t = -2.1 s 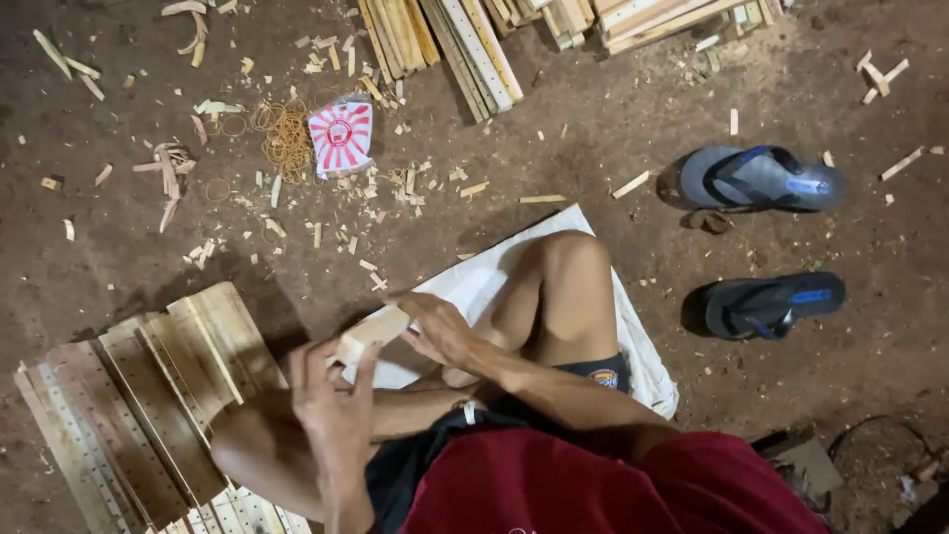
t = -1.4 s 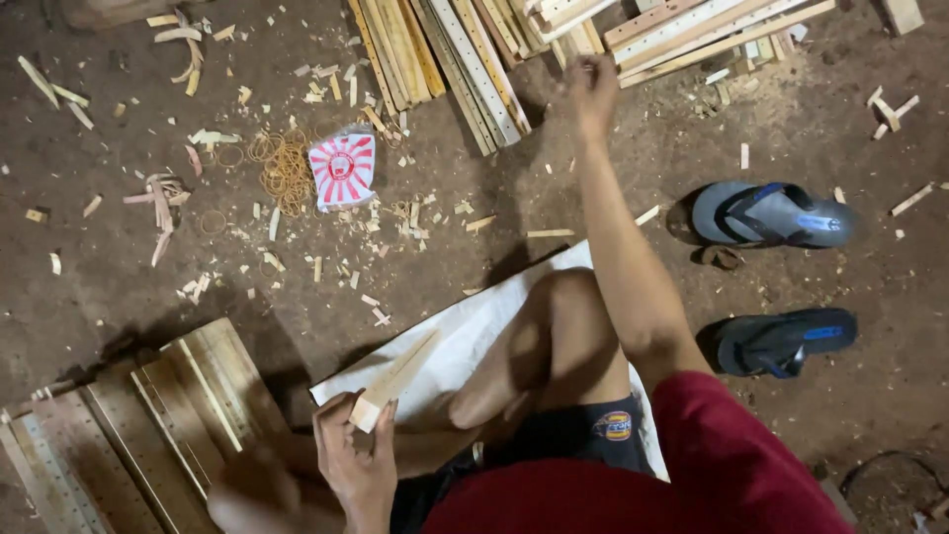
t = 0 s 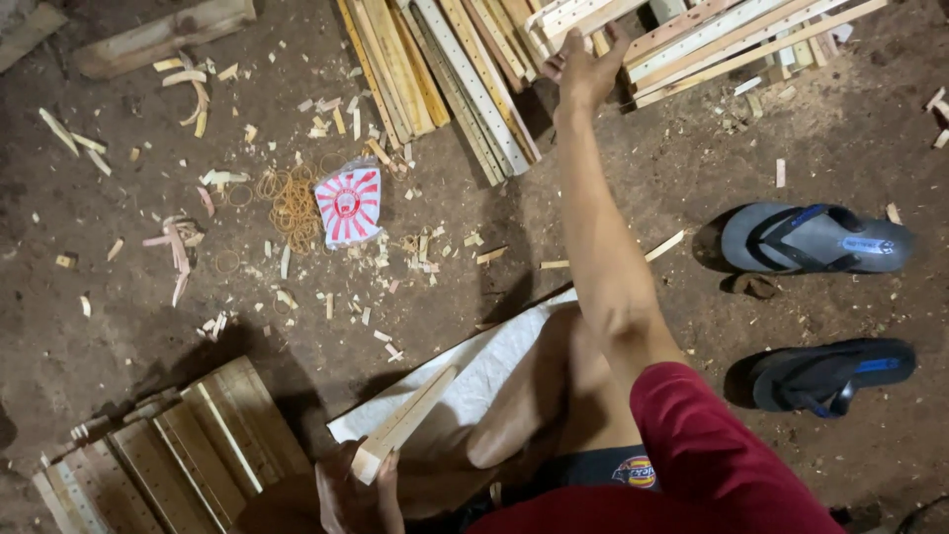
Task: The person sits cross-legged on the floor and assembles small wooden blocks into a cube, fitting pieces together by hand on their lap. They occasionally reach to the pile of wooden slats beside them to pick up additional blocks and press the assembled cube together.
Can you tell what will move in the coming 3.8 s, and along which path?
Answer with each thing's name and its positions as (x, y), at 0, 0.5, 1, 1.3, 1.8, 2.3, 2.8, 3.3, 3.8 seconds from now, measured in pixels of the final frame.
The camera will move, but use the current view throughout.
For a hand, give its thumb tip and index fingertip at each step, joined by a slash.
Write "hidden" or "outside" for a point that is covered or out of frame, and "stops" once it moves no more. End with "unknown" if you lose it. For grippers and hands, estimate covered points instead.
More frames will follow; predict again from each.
bundle of wooden slats: (400, 426) (391, 430) (380, 435) (372, 439) (363, 514) (371, 511) (412, 481) (387, 472) (362, 466)
pair of wooden slats: hidden outside (599, 70) (470, 322) (408, 480) (400, 485) (422, 470) (410, 443) (386, 493)
right hand: (571, 33)/(609, 20) (593, 0)/outside (557, 157)/(543, 127) (487, 342)/(491, 306) (412, 487)/(381, 466) (410, 488)/(370, 473) (417, 481)/(400, 443) (428, 457)/(399, 442) (390, 496)/(370, 487)

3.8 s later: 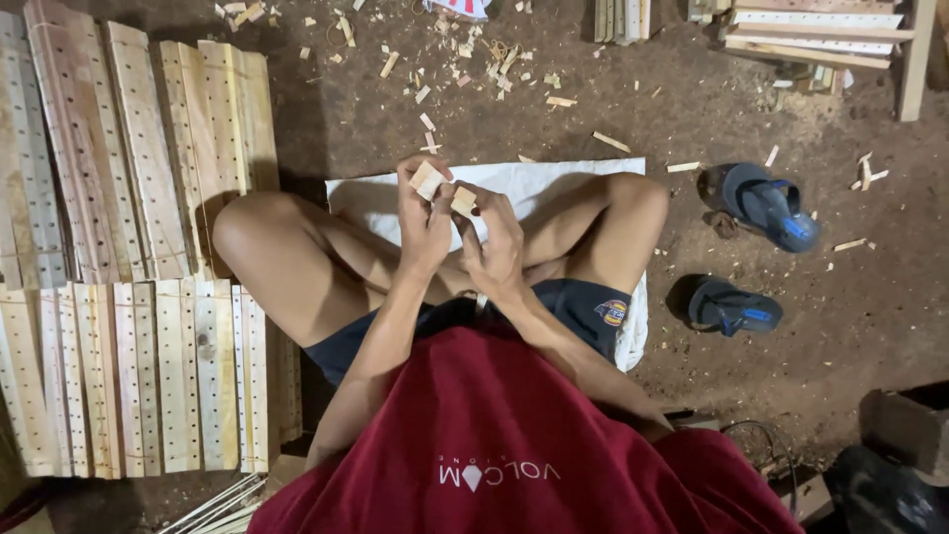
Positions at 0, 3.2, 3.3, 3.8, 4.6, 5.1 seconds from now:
bundle of wooden slats: (429, 181) (425, 236) (421, 233) (439, 198) (451, 208) (465, 214)
yellowish wooden slats: hidden outside outside (548, 150) (479, 214) (481, 220)
left hand: (450, 178)/(439, 165) (433, 252)/(420, 242) (442, 244)/(422, 221) (491, 209)/(448, 176) (494, 228)/(459, 183) (498, 236)/(479, 181)
right hand: (459, 211)/(459, 185) outside outside (556, 158)/(563, 140) (473, 231)/(480, 198) (484, 229)/(486, 201)

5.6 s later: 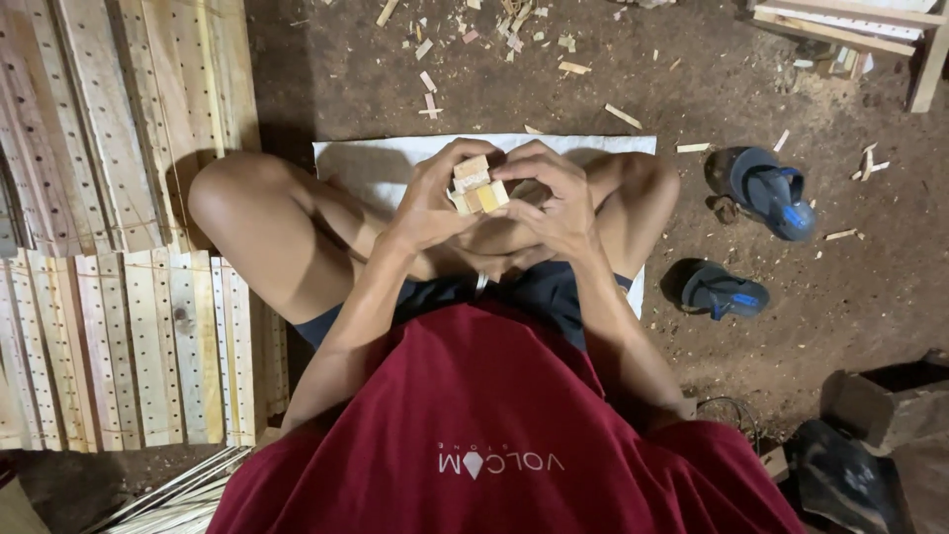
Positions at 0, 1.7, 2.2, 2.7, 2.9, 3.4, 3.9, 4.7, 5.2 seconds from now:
bundle of wooden slats: (477, 185) (416, 201) (418, 213) (420, 225) (420, 229) (438, 198) (425, 212) (429, 210) (414, 220)
drilled wooden slat: outside outside outside outside outside (471, 111) (380, 206) (418, 232) hidden
left hand: (504, 205)/(497, 154) (425, 181)/(425, 162) unknown
right hand: (493, 206)/(495, 172) outside outside outside outside (510, 137)/(506, 99) (443, 194)/(437, 167) (455, 193)/(441, 182) (586, 120)/(579, 103)

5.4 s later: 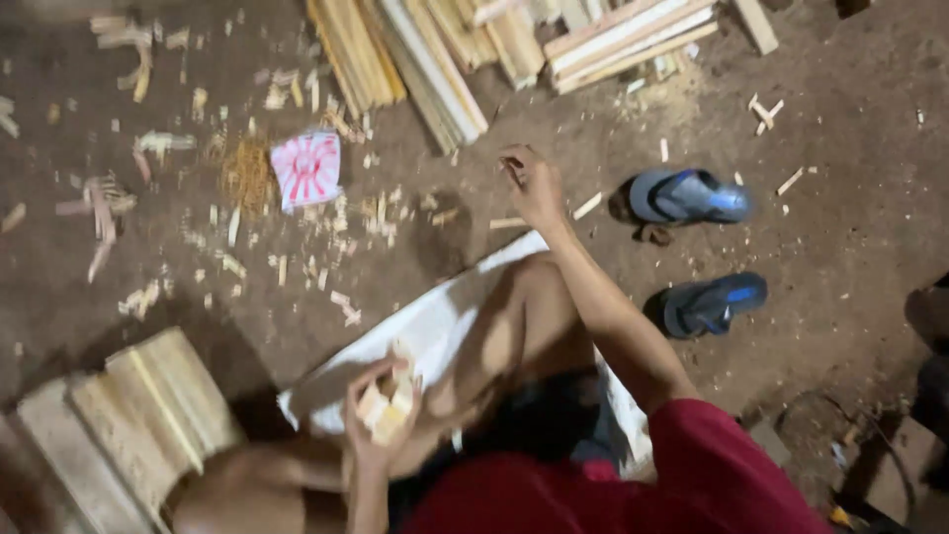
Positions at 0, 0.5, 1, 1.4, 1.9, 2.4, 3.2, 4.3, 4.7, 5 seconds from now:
bundle of wooden slats: (385, 408) (397, 401) (385, 415) (387, 443) (383, 442) (374, 441) (360, 447) (368, 436) (372, 433) (376, 432)
drilled wooden slat: (507, 6) outside (545, 86) (396, 371) (365, 441) (362, 433) hidden hidden hidden hidden
left hand: (416, 387)/(384, 371) (414, 408)/(406, 391) (420, 395)/(391, 380) (412, 448)/(389, 409) (404, 446)/(371, 403) (409, 434)/(373, 401) (406, 427)/(363, 396) (396, 462)/(365, 393) (381, 470)/(359, 395) (395, 438)/(367, 401)
right hand: (505, 172)/(500, 159) (505, 49)/(494, 16) (541, 96)/(536, 73) (425, 363)/(414, 353) (386, 423)/(363, 414) (390, 443)/(350, 404) (360, 491)/(332, 481) (363, 470)/(373, 425) (373, 459)/(385, 416) (356, 465)/(363, 411)

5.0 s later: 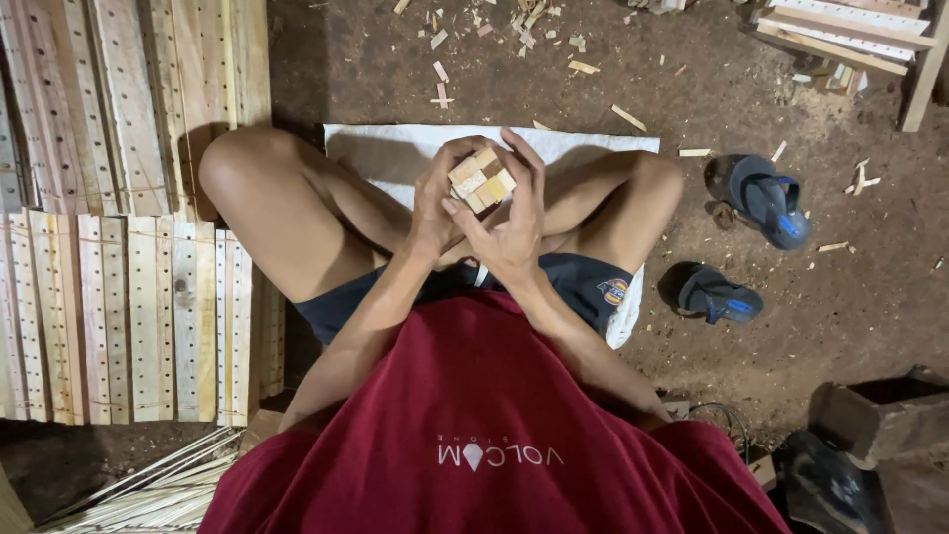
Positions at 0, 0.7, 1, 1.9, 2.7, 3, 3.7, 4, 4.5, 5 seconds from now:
bundle of wooden slats: (482, 179) (496, 196) (493, 182) (490, 191) (487, 190) (494, 191) (502, 198) (500, 189) (482, 186) (475, 196)
left hand: (499, 196)/(483, 147) (505, 201)/(482, 156) (512, 200)/(477, 151) (509, 216)/(493, 162) (498, 206)/(490, 162) (502, 209)/(493, 161) (514, 223)/(504, 151) (511, 215)/(488, 143) (510, 202)/(491, 134) (490, 208)/(483, 161)
right hand: (443, 197)/(489, 147) (449, 192)/(483, 151) (448, 190)/(490, 136) (474, 248)/(460, 171) (486, 246)/(492, 134) (485, 241)/(487, 143) (462, 212)/(487, 169) (457, 204)/(480, 161) (532, 167)/(501, 133) outside

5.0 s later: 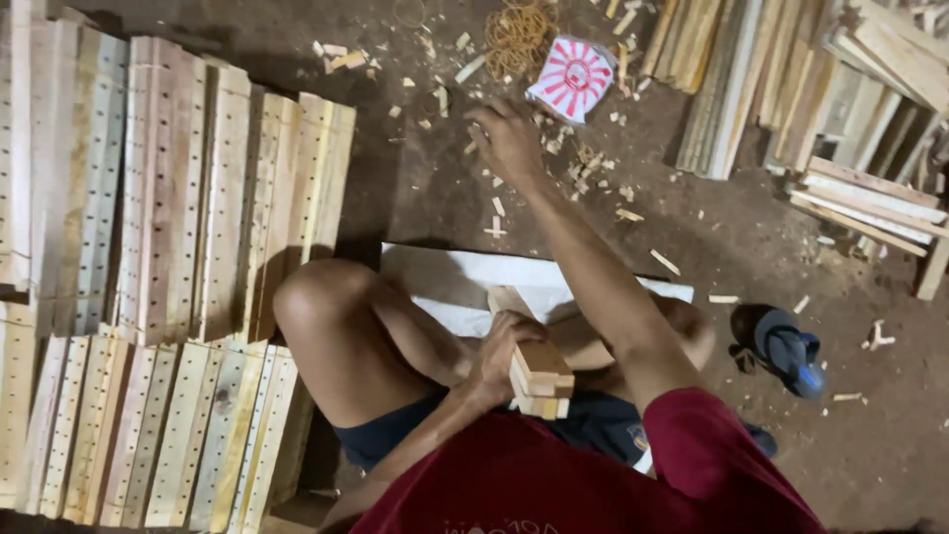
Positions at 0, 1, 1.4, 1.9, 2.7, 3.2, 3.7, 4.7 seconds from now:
bundle of wooden slats: (537, 371) (557, 338) (556, 332) (559, 335) (537, 311) (558, 327) (567, 329) (517, 298)
rubber band: hidden (567, 302) (614, 344) (599, 385) (608, 388) (583, 382) (600, 384) (490, 268)
left hand: (551, 386)/(546, 336) (570, 358)/(543, 280) (562, 360)/(560, 319) (569, 363)/(568, 314) (566, 347)/(551, 310) (573, 359)/(559, 316) (572, 352)/(559, 313) (572, 339)/(540, 281)
right hand: (475, 128)/(471, 118) (576, 304)/(576, 299) (629, 344)/(617, 342) (594, 401)/(607, 365) (672, 427)/(646, 416) (603, 384)/(623, 360) (569, 401)/(609, 361) (549, 386)/(600, 303)

